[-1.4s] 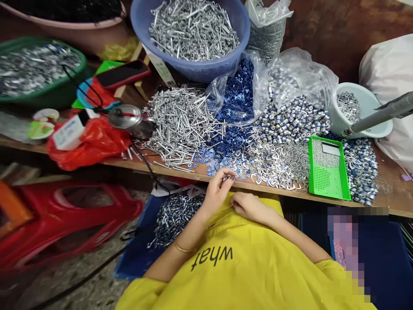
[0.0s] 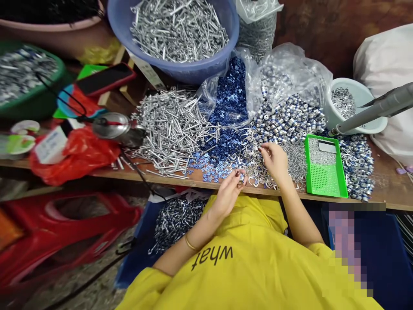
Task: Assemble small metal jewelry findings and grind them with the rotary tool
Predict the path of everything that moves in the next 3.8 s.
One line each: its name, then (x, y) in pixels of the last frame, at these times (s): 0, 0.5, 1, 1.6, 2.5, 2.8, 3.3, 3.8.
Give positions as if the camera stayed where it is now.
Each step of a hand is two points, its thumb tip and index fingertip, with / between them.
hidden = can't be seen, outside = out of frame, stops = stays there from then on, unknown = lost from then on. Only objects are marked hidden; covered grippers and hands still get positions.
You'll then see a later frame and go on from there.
metal pin assembly: (241, 177) (235, 171) (242, 173) (199, 172) (198, 176) (202, 175) (218, 183) (249, 185)
left hand: (241, 175)/(245, 176) (235, 169)/(240, 169) (239, 172)/(243, 169) (198, 171)/(203, 170) (196, 176)/(203, 174) (200, 174)/(206, 173) (215, 183)/(224, 180) (249, 188)/(256, 186)
right hand: (259, 152)/(257, 151) (262, 154)/(261, 154) (246, 181)/(245, 181) (238, 175)/(238, 173) (221, 169)/(223, 166) (223, 169)/(225, 165) (226, 190)/(224, 182) (259, 191)/(253, 189)

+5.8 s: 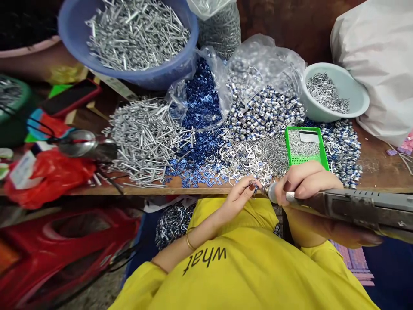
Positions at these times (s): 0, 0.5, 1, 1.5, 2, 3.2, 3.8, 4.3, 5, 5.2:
gray rotary tool: hidden hidden hidden (363, 118) (368, 99) stops
metal pin assembly: (256, 187) (247, 199) hidden hidden hidden hidden hidden hidden hidden hidden
metal pin assembly: hidden hidden hidden (186, 155) (200, 157) (256, 166) (249, 162) (231, 171) (217, 172) (218, 172)
left hand: (256, 186)/(263, 190) (245, 196)/(253, 199) (181, 189)/(187, 188) (185, 158)/(184, 157) (198, 159)/(201, 154) (255, 166)/(261, 164) (247, 164)/(251, 167) (230, 176)/(236, 177) (215, 174)/(225, 171) (216, 172)/(226, 171)

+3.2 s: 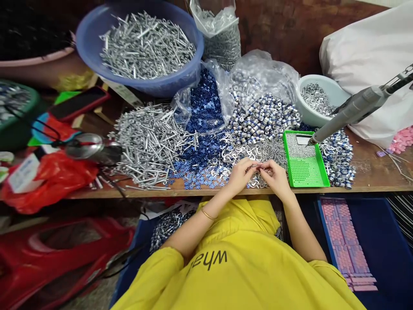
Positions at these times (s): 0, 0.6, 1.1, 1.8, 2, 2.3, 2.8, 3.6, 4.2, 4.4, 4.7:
metal pin assembly: (257, 166) (250, 162) (234, 171) (220, 173) (221, 173) (226, 173) (231, 175) (186, 185) (194, 185) (202, 185) (210, 185)
blue and silver barrel bead: hidden hidden hidden hidden hidden (254, 136) (241, 166) hidden hidden hidden hidden
left hand: (256, 167)/(261, 165) (249, 164)/(252, 167) (233, 176)/(238, 177) (218, 174)/(227, 172) (219, 173)/(228, 172) (224, 172)/(232, 175) (230, 175)/(232, 185) (180, 184)/(194, 182) (190, 184)/(201, 181) (200, 185)/(211, 181) (209, 185)/(217, 181)
right hand: (261, 170)/(261, 170) (258, 164)/(256, 163) (237, 174)/(230, 172) (254, 144)/(256, 141) (256, 144)/(254, 143) (261, 144)/(252, 135) (240, 172)/(238, 166) (219, 164)/(219, 166) (209, 175)/(211, 174) (204, 185)/(207, 183) (209, 188)/(214, 186)

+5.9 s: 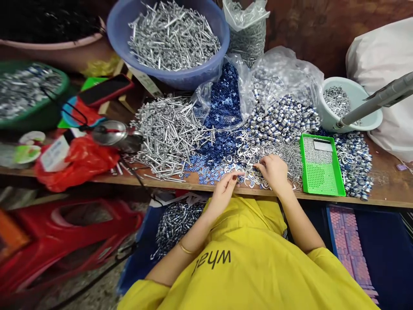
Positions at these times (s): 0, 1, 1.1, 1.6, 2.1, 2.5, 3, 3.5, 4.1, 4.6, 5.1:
metal pin assembly: (237, 176) (241, 203) (245, 205) (254, 187) (242, 176) (238, 175) (241, 179) (248, 190) (232, 178) (236, 179) (210, 177)
left hand: (237, 176)/(243, 174) (241, 195)/(247, 211) (246, 199)/(248, 215) (254, 184)/(257, 189) (242, 177)/(246, 179) (237, 175)/(241, 177) (239, 177)/(242, 179) (246, 188)/(252, 189) (229, 178)/(236, 177) (233, 179)/(239, 176) (207, 177)/(215, 176)
right hand: (256, 164)/(261, 165) (246, 192)/(246, 198) (249, 195)/(248, 201) (264, 162)/(265, 164) (269, 161)/(269, 161) (256, 169)/(254, 165) (253, 178)/(250, 178) (254, 185)/(254, 185) (265, 159)/(265, 162) (243, 189)/(242, 193) (252, 174)/(252, 169)

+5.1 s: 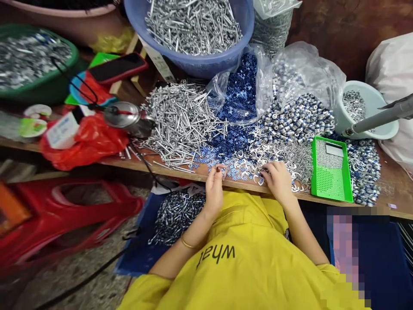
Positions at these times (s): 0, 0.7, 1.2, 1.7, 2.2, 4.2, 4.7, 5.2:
gray rotary tool: (383, 116) (383, 116) (383, 116) (383, 116) (383, 116) outside outside (369, 183)
metal pin assembly: (221, 171) (219, 172) (226, 173) (256, 186) (271, 189) (297, 188) (287, 191) hidden
left hand: (220, 170)/(226, 170) (216, 171)/(222, 171) (224, 172)/(231, 172) (255, 184)/(261, 186) (270, 190)/(275, 189) (300, 188)/(300, 193) (292, 190)/(295, 196) (204, 191)/(208, 192)
right hand: (263, 171)/(262, 166) (260, 164)/(257, 162) (249, 179)/(247, 177) (260, 193)/(260, 185) (275, 194)/(277, 192) (398, 221)/(383, 210) (350, 208)/(327, 205) outside/(396, 170)

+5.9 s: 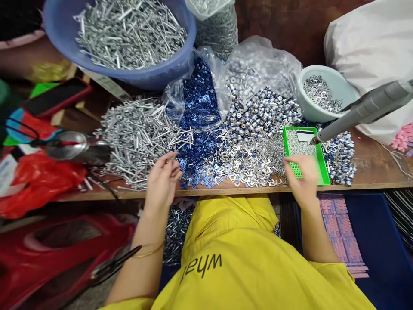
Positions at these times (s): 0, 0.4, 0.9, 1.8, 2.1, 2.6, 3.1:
silver metal pin: (174, 158) (228, 171) (245, 170) (228, 170) (230, 170) (227, 175) (219, 175)
left hand: (175, 160)/(176, 156) (231, 172)/(235, 174) (245, 169)/(246, 171) (226, 170)/(227, 175) (224, 175)/(232, 172) (222, 180)/(230, 179) (219, 182)/(224, 181)
right hand: (286, 165)/(285, 158) (258, 162)/(258, 163) (251, 171)/(249, 172) (239, 169)/(239, 169) (240, 171)/(234, 171) (235, 177)/(224, 176) (221, 178)/(217, 182)

